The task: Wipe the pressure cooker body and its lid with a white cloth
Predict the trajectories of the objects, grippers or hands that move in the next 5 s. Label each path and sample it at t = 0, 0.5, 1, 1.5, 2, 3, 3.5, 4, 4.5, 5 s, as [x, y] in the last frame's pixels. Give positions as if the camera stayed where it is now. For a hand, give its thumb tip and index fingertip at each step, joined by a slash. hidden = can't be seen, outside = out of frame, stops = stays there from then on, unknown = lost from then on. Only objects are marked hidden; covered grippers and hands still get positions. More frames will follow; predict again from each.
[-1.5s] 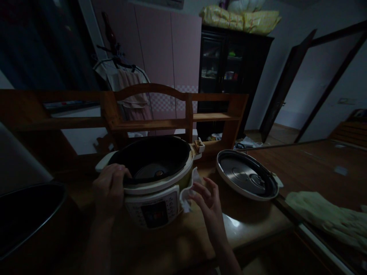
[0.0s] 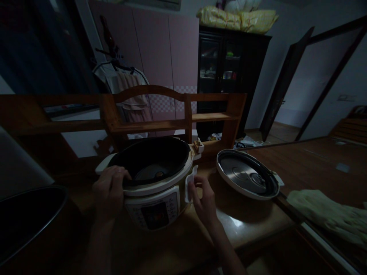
white cloth: [190, 185] [192, 186] [190, 184] [198, 170] [197, 175] [201, 210] [202, 212] [201, 199] [198, 200] [203, 199]
pressure cooker body: [152, 183] [151, 183] [151, 182] [151, 182] [151, 184] [156, 179] [146, 183] [144, 182] stops
left hand: [121, 172]/[128, 180] [120, 171]/[127, 179] [121, 172]/[127, 179] [121, 172]/[127, 178] [122, 172]/[128, 179] [175, 172]/[171, 178] [140, 181]/[143, 183] stops
right hand: [192, 185]/[191, 181] [193, 178]/[189, 178] [193, 175]/[187, 176] [193, 173]/[187, 174] [194, 174]/[188, 176] [209, 206]/[203, 201] [211, 207]/[204, 203] [209, 204]/[205, 204] [212, 211]/[204, 199] [208, 204]/[204, 200]

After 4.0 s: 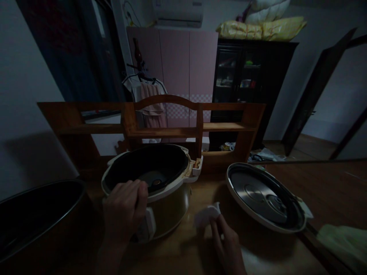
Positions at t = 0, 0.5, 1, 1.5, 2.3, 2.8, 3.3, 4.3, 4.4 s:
right hand: [214, 224]/[210, 224] [218, 234]/[209, 218] [213, 224]/[209, 219] [215, 228]/[211, 217] [212, 229]/[209, 218] [211, 224]/[207, 218] stops

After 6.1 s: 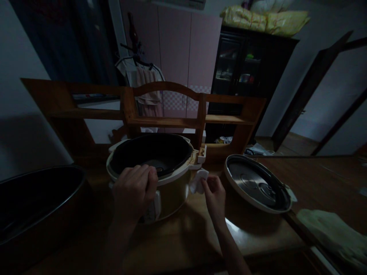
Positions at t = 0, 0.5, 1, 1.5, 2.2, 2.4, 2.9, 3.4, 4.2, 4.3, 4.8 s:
white cloth: [198, 182] [189, 190] [186, 190] [184, 199] [183, 199] stops
right hand: [205, 180]/[205, 181] [191, 193]/[190, 183] [187, 194]/[190, 178] [183, 201]/[194, 184] [180, 200]/[192, 182] [179, 200]/[192, 181] [178, 200]/[192, 181] [182, 198]/[192, 181] [175, 201]/[191, 183] stops

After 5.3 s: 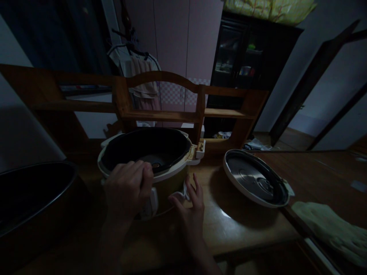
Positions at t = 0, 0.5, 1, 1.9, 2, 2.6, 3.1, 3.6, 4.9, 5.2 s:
white cloth: [181, 196] [182, 192] [182, 194] [160, 206] [147, 217] [174, 187] [175, 186] [172, 188] [169, 188] [167, 192]
right hand: [173, 196]/[187, 177] [174, 190]/[190, 167] [177, 193]/[185, 177] [168, 217]/[169, 198] [153, 230]/[148, 217] [177, 203]/[167, 191] [178, 203]/[168, 192] [176, 201]/[168, 190] [175, 195]/[168, 187] [174, 198]/[166, 191]

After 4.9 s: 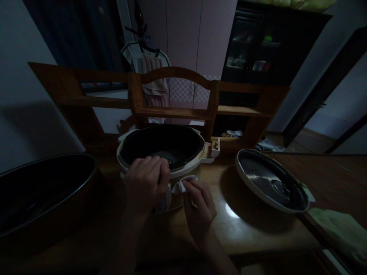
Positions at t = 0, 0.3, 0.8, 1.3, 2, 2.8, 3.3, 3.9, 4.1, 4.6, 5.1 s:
white cloth: [183, 186] [182, 189] [182, 206] [182, 206] [182, 207] [182, 207] [182, 207] [182, 206] [182, 206] stops
left hand: [165, 165]/[165, 171] [165, 165]/[165, 171] [170, 167]/[166, 172] [184, 185]/[168, 165] [175, 181]/[167, 166] [179, 181]/[166, 167] [178, 180]/[166, 167] [177, 181]/[166, 166] [175, 181]/[166, 166] [174, 181]/[165, 166] [171, 170]/[167, 168]
right hand: [189, 192]/[183, 184] [188, 195]/[181, 188] [189, 208]/[182, 204] [190, 212]/[182, 208] [188, 214]/[182, 209] [189, 215]/[183, 209] [188, 214]/[183, 209] [189, 213]/[183, 208] [189, 215]/[183, 208] [189, 214]/[183, 208] [192, 209]/[187, 206]

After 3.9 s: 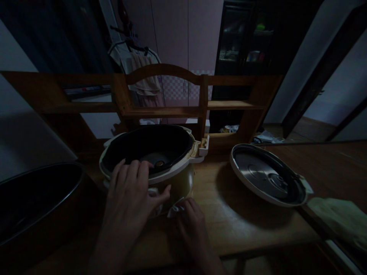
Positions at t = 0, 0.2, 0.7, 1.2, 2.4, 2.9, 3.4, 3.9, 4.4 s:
white cloth: [175, 209] [175, 208] [175, 209] [178, 209] hidden [180, 208] [194, 193] [190, 192] [173, 219]
left hand: [165, 184]/[153, 169] [164, 184]/[153, 169] [162, 184]/[152, 170] [156, 173]/[153, 171] [155, 170]/[152, 175] stops

